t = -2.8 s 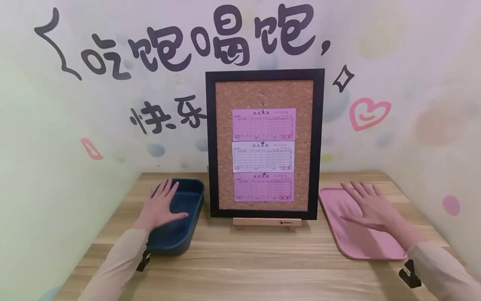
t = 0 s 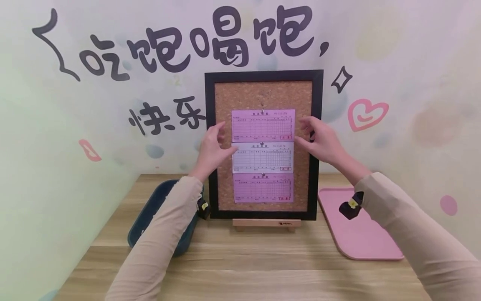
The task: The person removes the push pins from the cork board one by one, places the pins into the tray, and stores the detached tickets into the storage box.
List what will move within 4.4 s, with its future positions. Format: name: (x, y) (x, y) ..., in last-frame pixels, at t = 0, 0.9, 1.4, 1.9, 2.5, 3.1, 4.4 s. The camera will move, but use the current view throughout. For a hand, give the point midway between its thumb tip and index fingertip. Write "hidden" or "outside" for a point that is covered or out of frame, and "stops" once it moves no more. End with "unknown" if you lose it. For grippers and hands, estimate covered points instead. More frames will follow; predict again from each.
left hand: (231, 135) (234, 129) (234, 127) (235, 127) (236, 128) (234, 126) (232, 135)
right hand: (295, 130) (275, 115) (265, 113) stops

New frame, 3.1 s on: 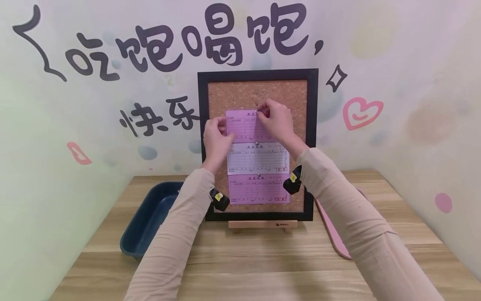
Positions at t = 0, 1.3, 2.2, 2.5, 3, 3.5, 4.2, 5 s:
left hand: (228, 126) (226, 136) stops

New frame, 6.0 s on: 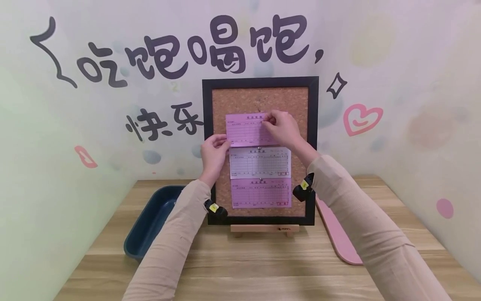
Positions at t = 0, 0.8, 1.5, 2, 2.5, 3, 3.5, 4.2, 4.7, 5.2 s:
pink paper ticket: (257, 130) (244, 130) (224, 141) (210, 157) (197, 168) (182, 177) (167, 180) (157, 194) (160, 202) (161, 207)
small metal push pin: (263, 120) (271, 130) (289, 147) (304, 164) (314, 177) (326, 183) (334, 182) (338, 191) (340, 198) (339, 211)
left hand: (229, 138) (216, 139) (195, 150) (180, 166) (166, 179) (154, 188) (140, 193) (130, 209) (136, 215) (136, 218)
right hand: (263, 123) (272, 132) (291, 148) (304, 166) (314, 179) (326, 185) (334, 183) (339, 191) (340, 200) (339, 212)

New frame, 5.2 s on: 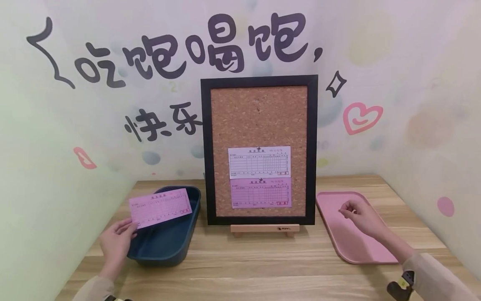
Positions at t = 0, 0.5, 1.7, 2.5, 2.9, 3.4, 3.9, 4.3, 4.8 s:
pink paper ticket: (161, 208) (166, 211) (168, 217) (166, 220) (160, 219) (170, 223) (175, 226) stops
small metal push pin: (340, 210) (343, 219) (346, 233) stops
left hand: (136, 220) (141, 217) (148, 229) (149, 232) (144, 230) (156, 230) (156, 232) (157, 232) (162, 221)
right hand: (340, 211) (343, 219) (345, 233) (345, 234) (345, 234) (345, 235) (344, 235) (344, 236) (347, 228)

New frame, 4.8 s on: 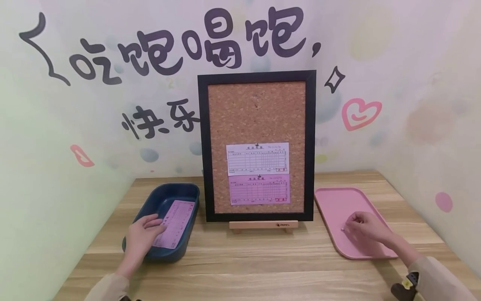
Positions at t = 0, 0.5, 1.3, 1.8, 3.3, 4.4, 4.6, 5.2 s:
left hand: (161, 219) (178, 204) (204, 189) (221, 184) (230, 178) (231, 177) (231, 177) (231, 173)
right hand: (345, 224) (341, 209) (331, 180) (315, 163) (276, 155) (266, 152) (263, 150) (259, 147)

